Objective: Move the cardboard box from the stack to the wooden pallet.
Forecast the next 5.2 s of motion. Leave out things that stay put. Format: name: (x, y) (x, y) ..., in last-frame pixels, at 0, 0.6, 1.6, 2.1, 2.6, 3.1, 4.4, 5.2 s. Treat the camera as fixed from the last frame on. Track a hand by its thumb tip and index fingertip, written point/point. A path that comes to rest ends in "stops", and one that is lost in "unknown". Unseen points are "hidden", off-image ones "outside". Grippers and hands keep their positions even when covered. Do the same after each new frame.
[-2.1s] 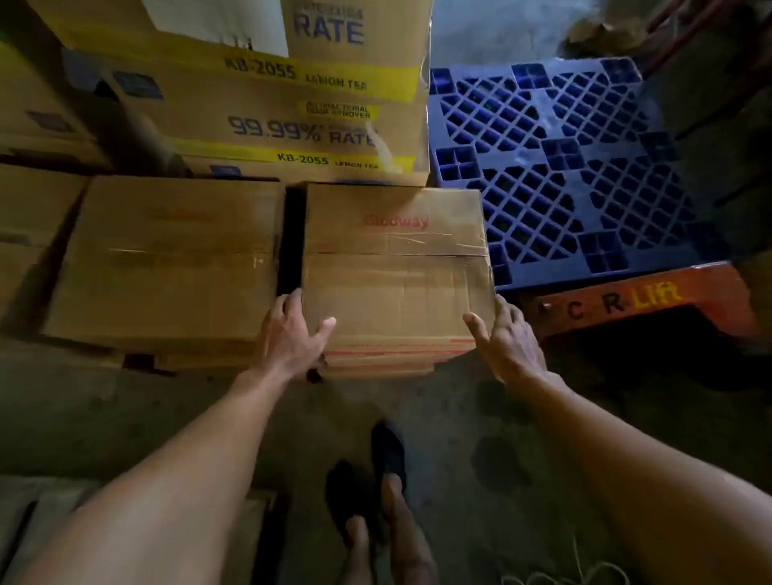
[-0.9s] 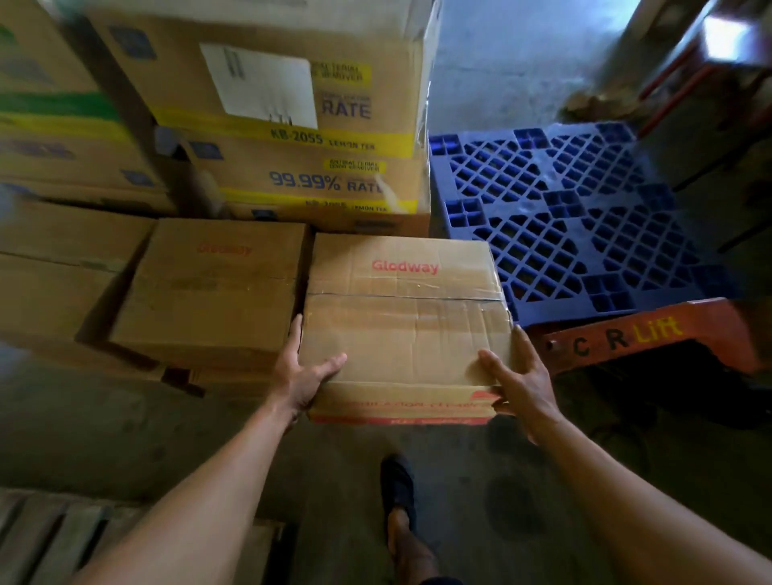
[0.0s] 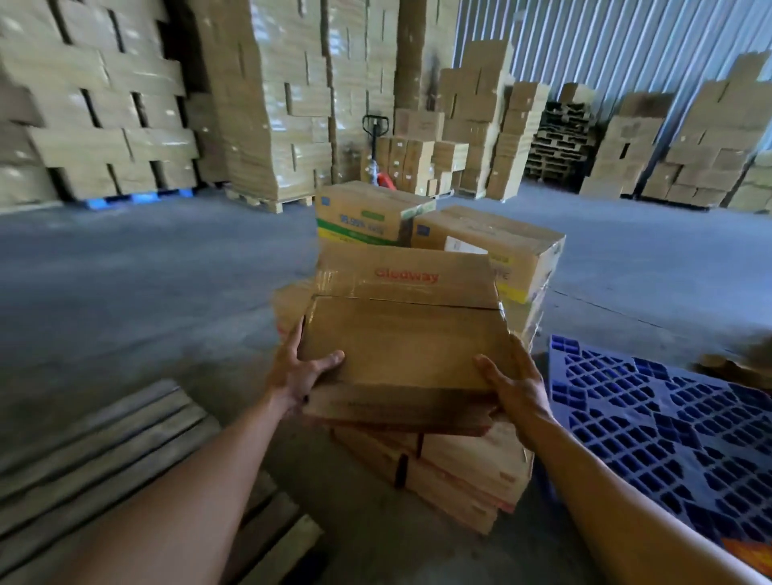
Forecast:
brown Glodway cardboard box: (404, 332) (116, 441) outside outside outside outside hidden hidden
left hand: (344, 354)/(306, 316) outside outside outside outside outside (73, 388)/(75, 380) (357, 411)/(361, 401)
right hand: (476, 355)/(510, 331) (212, 449)/(262, 389) outside outside outside outside (162, 400)/(188, 395) (405, 423)/(426, 427)

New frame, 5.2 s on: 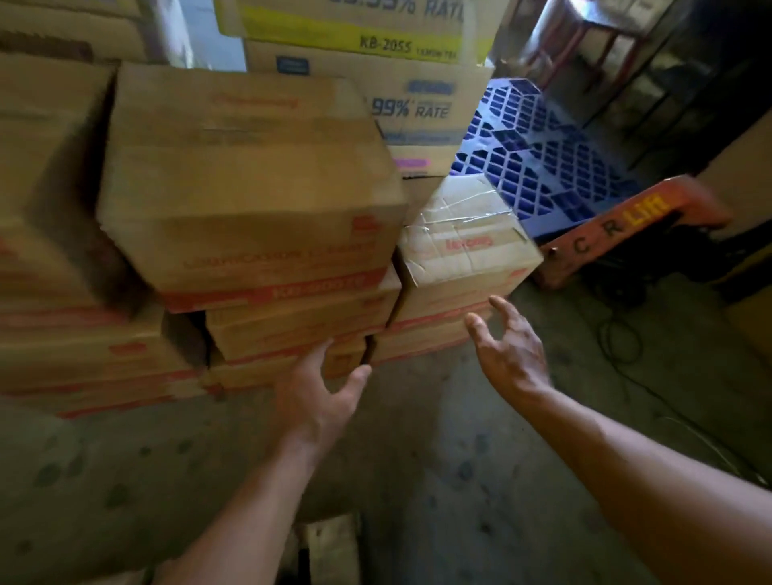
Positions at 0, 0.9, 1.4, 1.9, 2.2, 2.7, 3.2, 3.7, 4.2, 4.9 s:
brown Glodway cardboard box: (464, 247) (447, 241) (449, 259) (487, 370) (414, 532) outside outside outside outside outside
left hand: (374, 363)/(351, 334) (440, 267)/(394, 272) (472, 296)/(420, 299) (563, 462)/(504, 456) outside outside unknown
right hand: (470, 308)/(494, 287) (528, 249)/(538, 247) (540, 261)/(535, 250) (613, 377)/(596, 335) (607, 546)/(554, 460) outside outside outside outside outside

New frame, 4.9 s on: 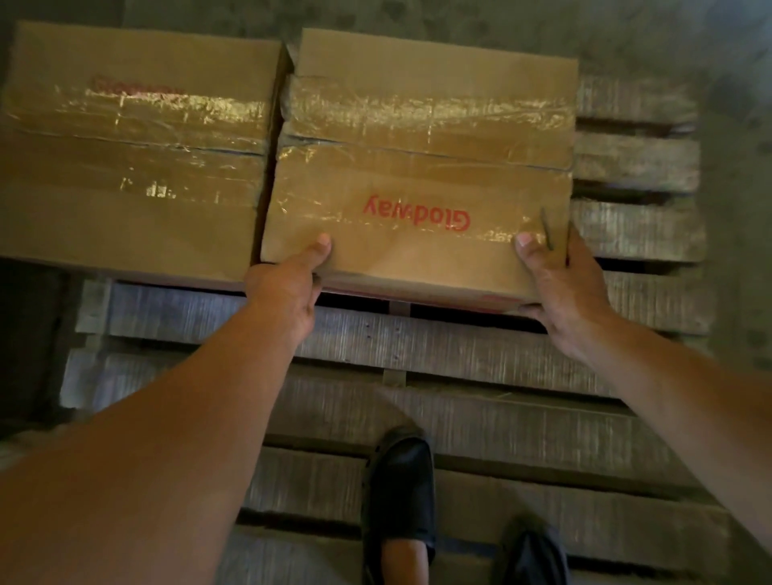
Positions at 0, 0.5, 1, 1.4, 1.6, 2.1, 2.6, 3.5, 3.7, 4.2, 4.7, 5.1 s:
brown Glodway cardboard box: (422, 171) (419, 167) (380, 164) stops
left hand: (338, 238)/(305, 247) (334, 236)/(302, 248) (579, 329)/(560, 302) outside outside outside outside outside outside outside outside outside
right hand: (520, 233)/(539, 215) (522, 218)/(541, 206) (744, 367)/(757, 361) outside outside outside outside outside outside outside outside outside

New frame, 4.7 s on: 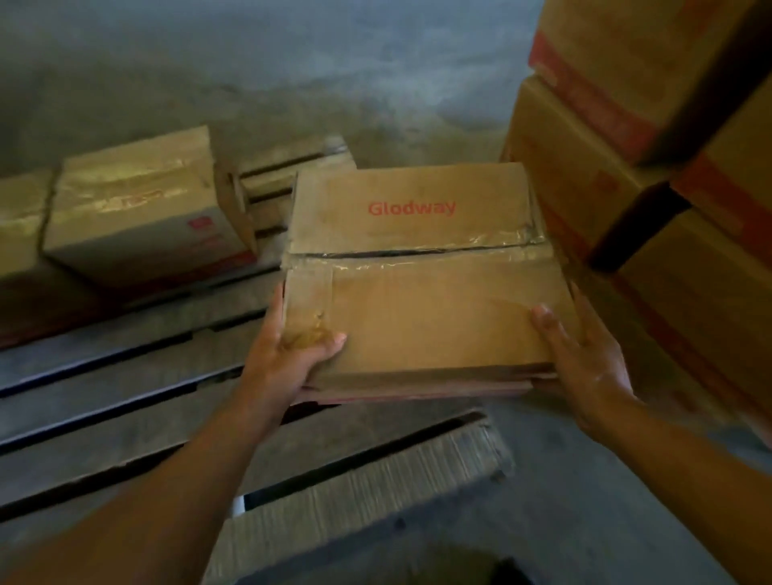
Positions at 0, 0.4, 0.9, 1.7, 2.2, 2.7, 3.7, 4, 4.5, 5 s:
brown Glodway cardboard box: (420, 277) (379, 222) (333, 155) (307, 153) (304, 154) (303, 159) (343, 164) stops
brown Glodway cardboard box: (736, 169) (736, 169) (736, 169) (736, 169) (736, 169) (736, 169) (736, 169) (736, 169) outside outside
left hand: (352, 332)/(286, 277) (305, 265)/(266, 233) (275, 181)/(244, 172) (256, 170)/(224, 169) (257, 177)/(223, 178) (255, 179)/(219, 185) (556, 213)/(525, 202) outside outside outside
right hand: (544, 300)/(572, 277) (468, 229)/(485, 211) (392, 145)/(414, 135) (358, 137)/(373, 132) (355, 139)/(372, 139) (355, 146)/(364, 146) (654, 260)/(668, 240) outside outside outside

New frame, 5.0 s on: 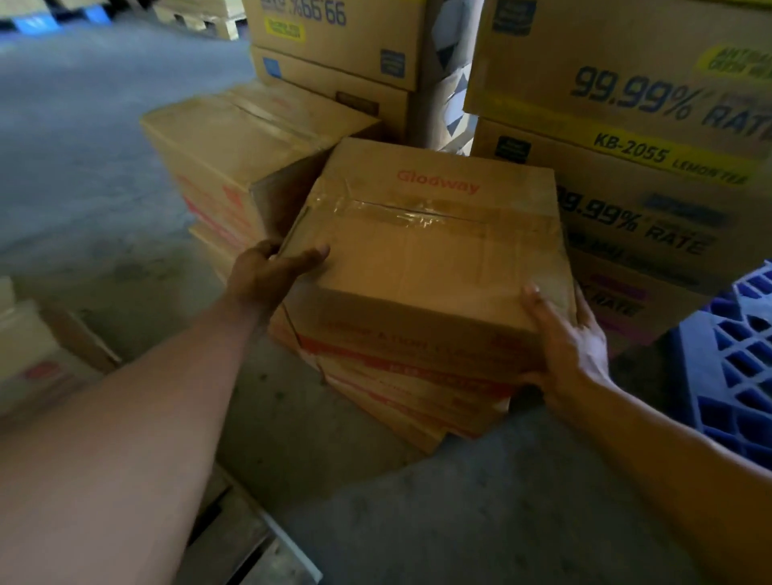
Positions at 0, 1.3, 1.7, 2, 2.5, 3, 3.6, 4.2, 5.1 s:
brown Glodway cardboard box: (428, 259) outside outside outside outside outside outside stops
brown Glodway cardboard box with faded logo: (253, 157) (253, 157) (253, 157) (253, 157) (253, 157) (253, 157) (253, 157) (253, 157) (332, 201)
right hand: (525, 287)/(573, 275) outside outside outside outside outside outside (133, 266)/(213, 237) (252, 161)/(288, 176)

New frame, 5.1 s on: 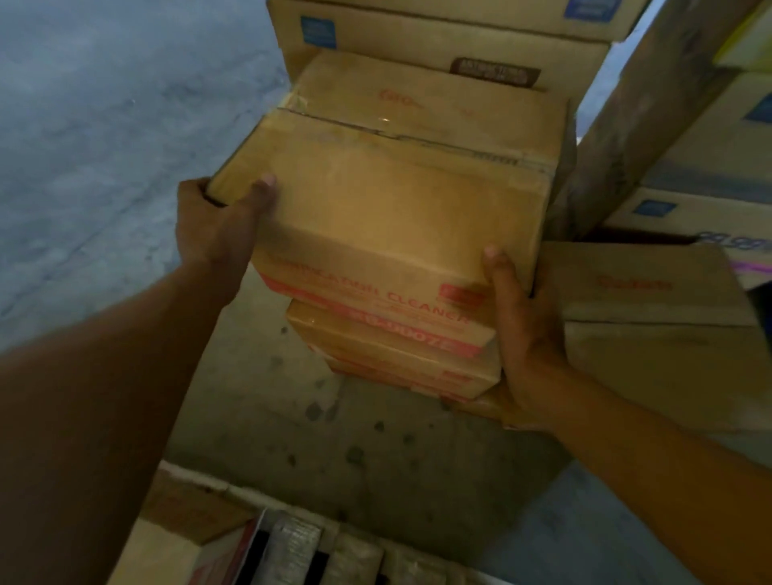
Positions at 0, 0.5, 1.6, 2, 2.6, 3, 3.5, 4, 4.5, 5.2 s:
brown Glodway cardboard box with faded logo: (392, 199) (394, 209) hidden outside outside outside outside outside outside hidden
left hand: (270, 169)/(226, 180) (293, 232)/(254, 214) outside outside outside outside outside outside outside (341, 357)/(289, 359)
right hand: (495, 244)/(509, 236) (525, 217)/(529, 216) outside outside outside outside outside outside outside (465, 351)/(495, 331)

